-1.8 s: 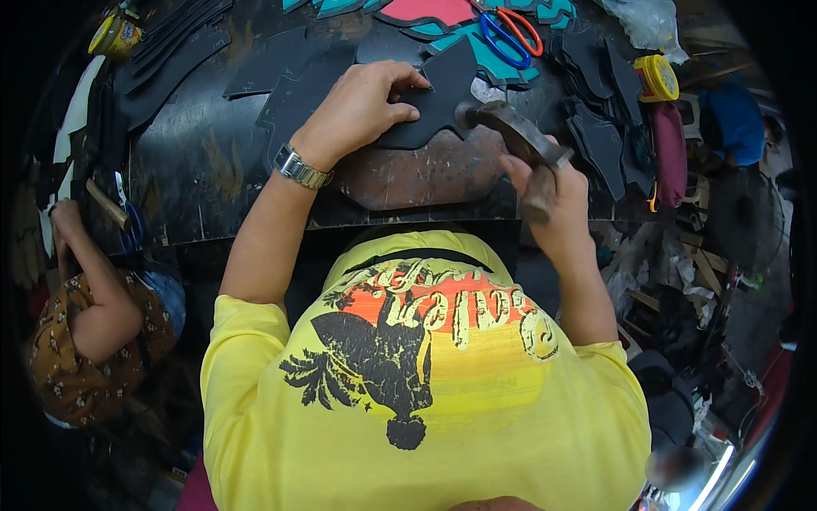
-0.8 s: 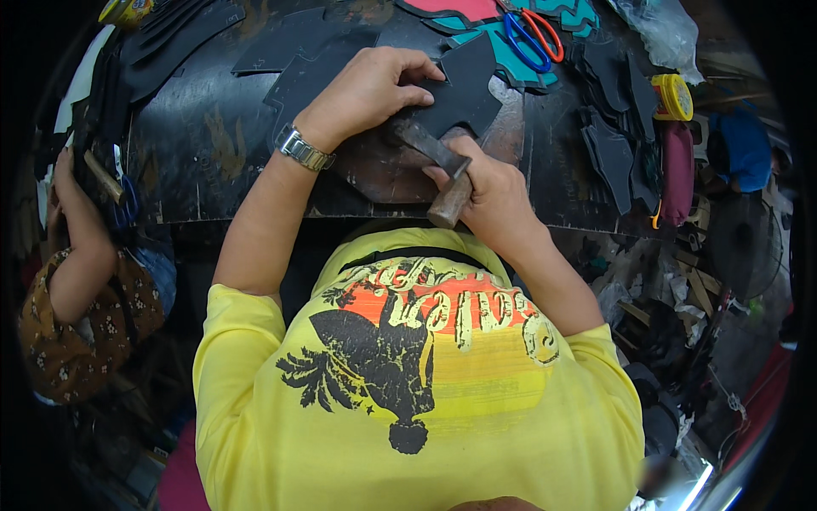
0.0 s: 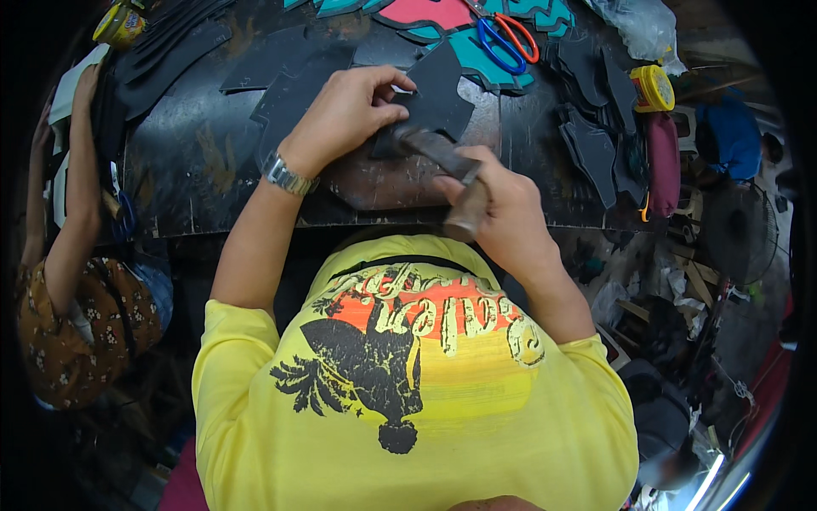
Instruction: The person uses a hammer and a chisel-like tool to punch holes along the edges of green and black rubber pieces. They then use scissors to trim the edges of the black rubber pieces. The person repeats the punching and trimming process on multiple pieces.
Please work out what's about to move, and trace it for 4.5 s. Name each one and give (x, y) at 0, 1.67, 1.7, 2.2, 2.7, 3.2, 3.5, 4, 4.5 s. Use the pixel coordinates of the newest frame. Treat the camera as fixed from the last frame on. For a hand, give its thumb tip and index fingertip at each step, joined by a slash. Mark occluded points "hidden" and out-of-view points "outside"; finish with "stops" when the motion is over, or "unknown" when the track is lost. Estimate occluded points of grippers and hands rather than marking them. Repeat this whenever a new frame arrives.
metal hammer with wooden handle: (440, 152) (454, 95) (468, 94) (515, 135) (513, 135) (512, 134) (527, 147) stops
wooden-handled awl: (468, 210) (481, 139) (495, 139) (526, 171) (518, 170) (517, 172) (515, 160) (531, 139) (535, 182)
black notched rubber piece: (431, 97) (444, 179) (448, 178) (424, 138) (321, 106) (335, 102) (338, 105) (260, 50) (281, 54)
black and teal rubber piece: (291, 102) (291, 102) (291, 102) (291, 102) (291, 102) (323, 112) (327, 114) (448, 28) (441, 102)
left hand: (400, 112)/(408, 87) (440, 186)/(451, 150) (443, 180)/(456, 143) (409, 148)/(406, 107) (297, 143)/(273, 114) (297, 139)/(282, 102) (297, 139)/(285, 105) (236, 62)/(230, 48) (286, 25)/(273, 11)
right hand: (442, 189)/(457, 165) (462, 126)/(469, 112) (471, 124)/(478, 110) (515, 156)/(530, 140) (511, 155)/(526, 135) (511, 156)/(526, 136) (492, 136)/(511, 100) (505, 96)/(521, 92) (515, 133)/(531, 124)

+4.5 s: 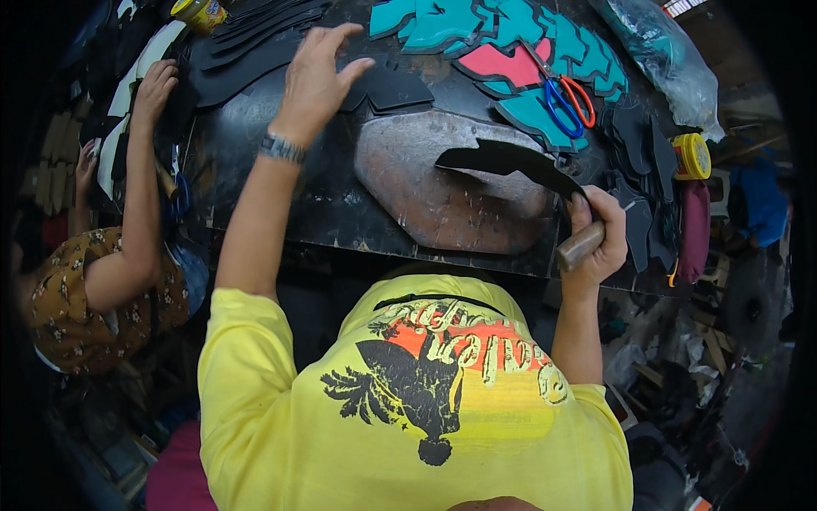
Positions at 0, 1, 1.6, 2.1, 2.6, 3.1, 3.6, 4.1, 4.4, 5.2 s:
wooden-handled awl: (582, 244) (536, 249) (541, 230) (548, 220) (545, 223) (540, 228) (536, 233) (528, 241) (534, 233) (512, 253)
black and teal rubber piece: (513, 161) (469, 226) (469, 239) (474, 238) (476, 236) (474, 236) (474, 237) (470, 237) stops
left hand: (373, 55)/(362, 38) (470, 186)/(466, 169) (469, 196)/(472, 178) (462, 213)/(483, 193) (463, 213)/(482, 193) (462, 217)/(474, 199) (464, 217)/(475, 197) (460, 219)/(467, 203) (461, 219)/(464, 203) (453, 223)/(457, 210)
right hand: (570, 197)/(585, 191) (498, 232)/(489, 213) (498, 216)/(508, 202) (511, 207)/(518, 201) (507, 209)/(515, 203) (502, 213)/(510, 207) (497, 216)/(506, 210) (489, 221)/(498, 215) (491, 220)/(501, 214) (480, 229)/(487, 221)

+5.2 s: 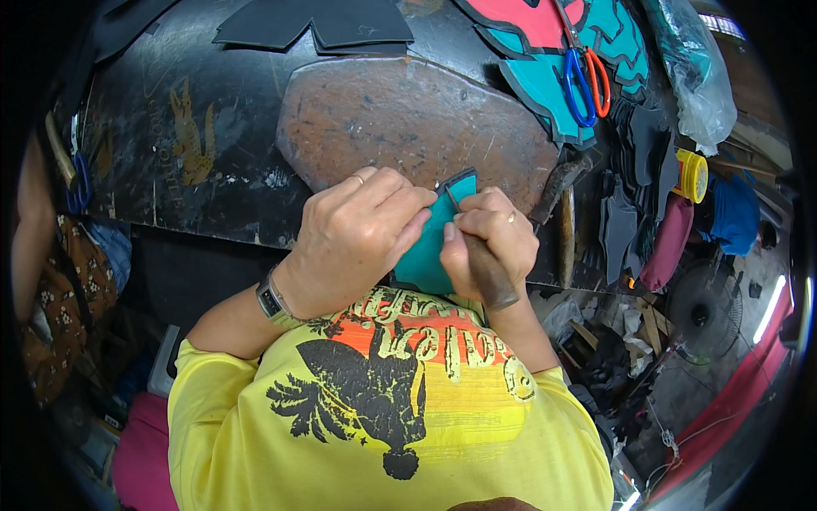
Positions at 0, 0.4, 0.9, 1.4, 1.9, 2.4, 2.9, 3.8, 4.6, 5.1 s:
wooden-handled awl: (486, 267) (511, 255) (512, 254) (497, 248) (480, 252) (508, 261) (518, 261) (500, 265) (509, 264) (524, 266)
left hand: (414, 213)/(422, 199) (415, 213)/(427, 198) (414, 215)/(420, 205) (428, 192)/(430, 180) (439, 181)/(442, 165) (437, 196)/(440, 187) (438, 196)/(438, 188) (435, 197)/(437, 185) (434, 198)/(440, 188) (437, 197)/(439, 192)
right hand: (448, 225)/(461, 221) (453, 229)/(469, 223) (455, 228)/(469, 223) (455, 207)/(469, 207) (459, 206)/(471, 212) (468, 220)/(481, 217) (474, 219)/(490, 217) (461, 223)/(476, 221) (465, 225)/(479, 222) (475, 227)/(491, 224)

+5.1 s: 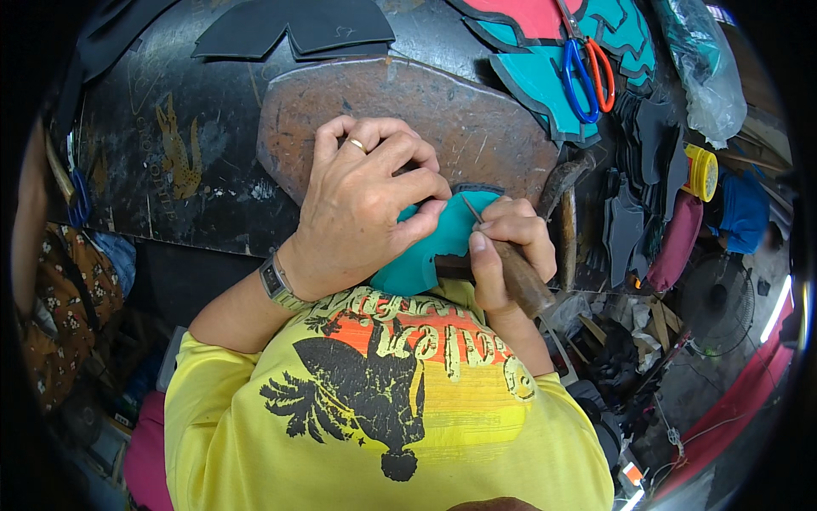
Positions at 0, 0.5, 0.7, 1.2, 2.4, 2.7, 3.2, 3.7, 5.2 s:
wooden-handled awl: (520, 275) (510, 272) (500, 273) (497, 263) (497, 250) (503, 249) (493, 264) (504, 269) (519, 267)
black and teal rubber piece: (431, 247) (427, 246) (426, 246) (418, 243) (410, 246) (413, 248) (411, 242) (418, 247) (427, 246)
left hand: (429, 202)/(430, 197) (427, 202)/(431, 195) (429, 201)/(431, 195) (409, 223)/(402, 169) (404, 188)/(401, 172) (429, 204)/(428, 169) (414, 215)/(406, 187) (416, 220)/(427, 192) (420, 231)/(437, 206)
right hand: (468, 232)/(485, 231) (462, 226)/(479, 226) (457, 228)/(473, 227) (457, 220)/(473, 224) (458, 213)/(473, 215) (462, 212)/(476, 213) (453, 222)/(471, 223) (461, 232)/(475, 229) (468, 232)/(483, 228)

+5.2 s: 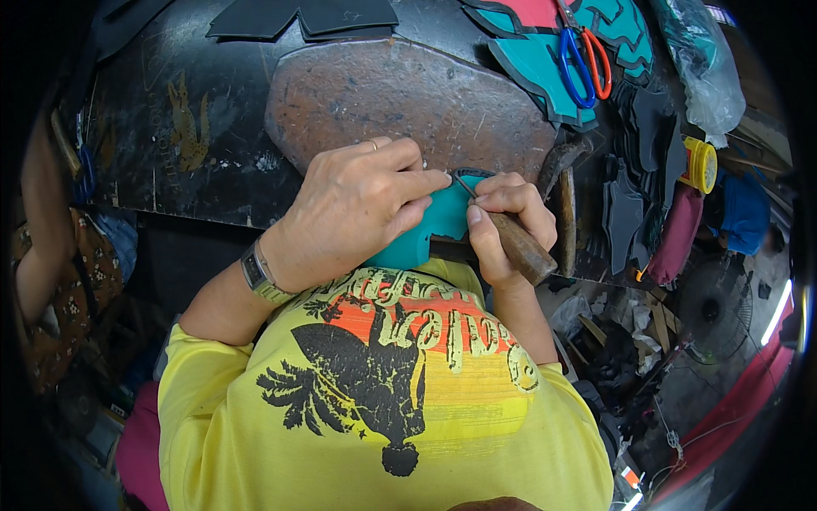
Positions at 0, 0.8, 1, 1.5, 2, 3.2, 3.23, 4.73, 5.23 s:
metal hammer with wooden handle: (567, 187) (567, 187) (567, 187) (567, 187) (567, 187) (567, 187) (567, 187) (510, 203) (560, 207)
wooden-handled awl: (518, 244) (507, 251) (495, 255) (513, 248) (505, 250) (502, 259) (500, 261) (516, 269) (557, 275)
right hand: (467, 209)/(482, 205) (459, 210)/(475, 206) (452, 212)/(468, 209) (463, 213)/(478, 206) (458, 212)/(473, 210) (453, 224)/(467, 220) (452, 223)/(465, 220) (492, 230)/(504, 202) (528, 232)/(543, 215)

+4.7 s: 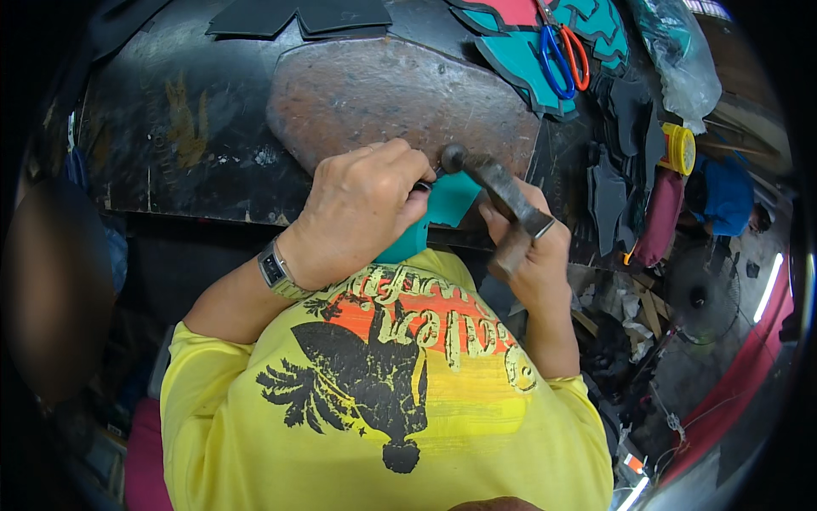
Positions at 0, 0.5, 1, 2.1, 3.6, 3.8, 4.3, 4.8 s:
metal hammer with wooden handle: (500, 189) (547, 192) (500, 196) (555, 192) (547, 182) stops
wooden-handled awl: (511, 253) (549, 258) (506, 260) (548, 260) (432, 264) (429, 269) (427, 266) (418, 267)
black and teal rubber piece: (431, 211) (437, 208) (426, 216) (438, 210) (421, 211) (419, 213) (419, 213) (414, 208)
left hand: (417, 194)/(423, 177) (419, 193)/(421, 178) (415, 192)/(416, 174) (415, 203)/(417, 194) (398, 178)/(428, 131) (396, 179)/(419, 145) (399, 180)/(420, 145) (389, 188)/(383, 175)
right hand: (485, 217)/(494, 189) (518, 218)/(532, 201) (477, 223)/(493, 201) (519, 214)/(540, 200) (417, 257)/(433, 244) (415, 261)/(432, 246) (420, 249)/(429, 225) (412, 258)/(425, 238)

